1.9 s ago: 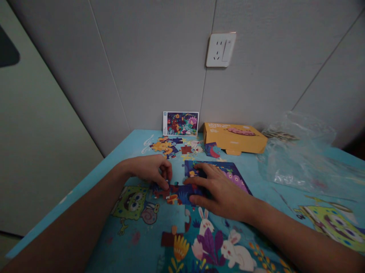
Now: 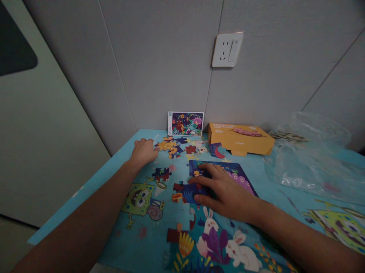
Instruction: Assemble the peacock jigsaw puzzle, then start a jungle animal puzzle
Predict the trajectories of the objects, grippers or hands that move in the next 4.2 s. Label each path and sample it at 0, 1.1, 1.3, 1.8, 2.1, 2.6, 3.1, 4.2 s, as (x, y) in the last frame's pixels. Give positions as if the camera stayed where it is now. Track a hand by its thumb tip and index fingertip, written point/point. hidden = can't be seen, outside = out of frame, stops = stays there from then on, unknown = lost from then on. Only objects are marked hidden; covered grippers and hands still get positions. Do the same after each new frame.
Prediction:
puzzle piece with yellow flower: (162, 146) (149, 140) (148, 140) (152, 143) stops
left hand: (158, 148)/(154, 143) (164, 148)/(158, 144) (164, 149)/(156, 144) (162, 156)/(161, 150) (172, 150)/(165, 145) (173, 150)/(171, 145) (180, 160)/(179, 151) (177, 163)/(177, 154)

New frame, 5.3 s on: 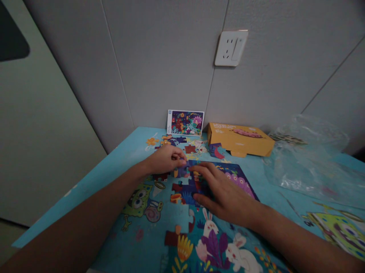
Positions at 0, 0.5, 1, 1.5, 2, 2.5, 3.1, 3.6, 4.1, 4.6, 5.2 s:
dark puzzle piece with red and teal patches: (160, 177) hidden hidden hidden hidden hidden hidden (163, 171) (182, 168) (184, 177) (181, 177)
navy and purple puzzle piece: (183, 171) (184, 176) (184, 179) (183, 175) (183, 173) (184, 174) (171, 160) stops
left hand: (186, 165)/(185, 166) (186, 168)/(184, 171) (186, 172)/(187, 168) (183, 179)/(184, 168) (184, 180)/(185, 168) (184, 168)/(184, 170) (174, 151)/(175, 149) (166, 184)/(162, 170) (182, 165)/(182, 161) (182, 171)/(182, 171) (184, 174)/(180, 174)
right hand: (198, 195)/(191, 171) (197, 195)/(191, 173) (197, 195)/(190, 174) (196, 195)/(187, 184) (196, 196)/(186, 181) (197, 196)/(182, 185) (198, 195)/(178, 187) (197, 196)/(179, 189) (197, 195)/(191, 168) stops

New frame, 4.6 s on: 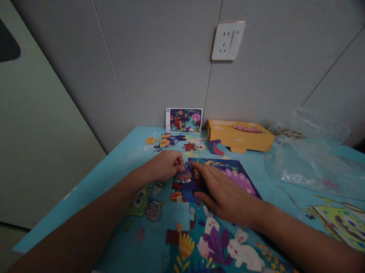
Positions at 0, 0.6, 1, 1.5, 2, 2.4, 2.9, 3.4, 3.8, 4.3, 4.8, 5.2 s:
dark puzzle piece with red and teal patches: (183, 175) (181, 176) (175, 168) (173, 168) (152, 164) (153, 166) stops
navy and purple puzzle piece: (169, 158) (169, 158) (169, 158) (169, 158) (169, 158) (170, 158) (170, 158) (174, 161) (180, 166) stops
left hand: (182, 169)/(181, 170) (183, 172)/(180, 172) (177, 163)/(173, 164) (175, 161)/(171, 163) (150, 158)/(150, 160) (169, 155)/(165, 152) (172, 164)/(173, 157) (178, 170)/(178, 162) (170, 147)/(164, 139) (185, 153)/(186, 142) (186, 154)/(184, 148) (186, 153)/(188, 153)
right hand: (197, 192)/(190, 165) (197, 192)/(189, 166) (197, 192)/(189, 167) (197, 193)/(189, 172) (196, 193)/(189, 174) (197, 193)/(188, 176) (197, 193)/(186, 178) stops

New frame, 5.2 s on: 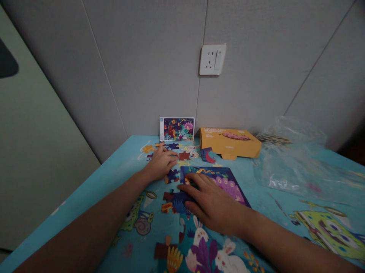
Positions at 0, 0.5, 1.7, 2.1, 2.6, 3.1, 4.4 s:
reddish-brown puzzle piece: (184, 156) (176, 158) (172, 158) (160, 147) (179, 184) (171, 209) (156, 201)
left hand: (178, 162)/(181, 161) (174, 160)/(168, 161) (173, 163)/(169, 156) (155, 146)/(157, 143) (181, 177)/(183, 173) (175, 193)/(175, 194) (158, 196)/(158, 192)
right hand: (187, 202)/(179, 189) (187, 204)/(180, 191) (187, 202)/(178, 189) (187, 202)/(178, 189) (189, 203)/(176, 172) (183, 216)/(171, 211) (186, 208)/(172, 203)

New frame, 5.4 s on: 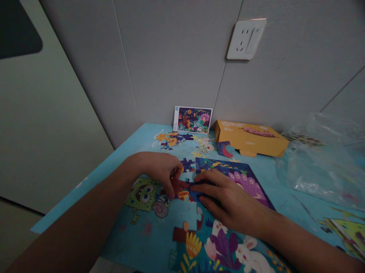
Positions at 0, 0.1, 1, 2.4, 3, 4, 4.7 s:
reddish-brown puzzle piece: (175, 184) (175, 184) (189, 207) (202, 177) (200, 166) (186, 163) (172, 178)
left hand: (173, 202)/(175, 181) (173, 200)/(174, 182) (194, 195)/(192, 194) (203, 176)/(198, 175) (198, 150)/(195, 159) (189, 158)/(194, 160) (177, 168)/(175, 170)
right hand: (204, 198)/(189, 192) (204, 198)/(189, 191) (209, 189)/(198, 191) (213, 171)/(209, 157) (209, 174)/(207, 162) (208, 172)/(208, 185) (209, 174)/(209, 185)

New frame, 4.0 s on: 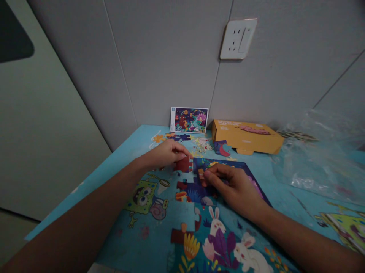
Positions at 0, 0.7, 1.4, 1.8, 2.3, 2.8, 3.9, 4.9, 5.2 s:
reddish-brown puzzle piece: (182, 164) (168, 179) (168, 180) (168, 180) (168, 180) (168, 180) (168, 180) hidden hidden
orange and brown animal puzzle piece: (171, 134) (171, 134) (172, 134) (173, 134) (173, 135) (160, 124) (197, 190) (184, 213) (184, 215)
yellow-orange and purple puzzle piece: (169, 142) (169, 142) (172, 145) (179, 151) stops
left hand: (186, 159)/(191, 160) (175, 169)/(173, 171) (177, 146)/(175, 140) (172, 137)/(167, 136) (173, 135)/(167, 134) (162, 128)/(158, 129) (198, 179)/(194, 179) (186, 199)/(187, 199) (189, 196)/(187, 192)
right hand: (204, 172)/(205, 185) (206, 173)/(206, 185) (205, 174)/(206, 187) (205, 175)/(206, 187) (205, 178)/(206, 188) (205, 177)/(205, 186) (199, 188)/(199, 186) (192, 221)/(190, 206) (191, 223)/(193, 210)

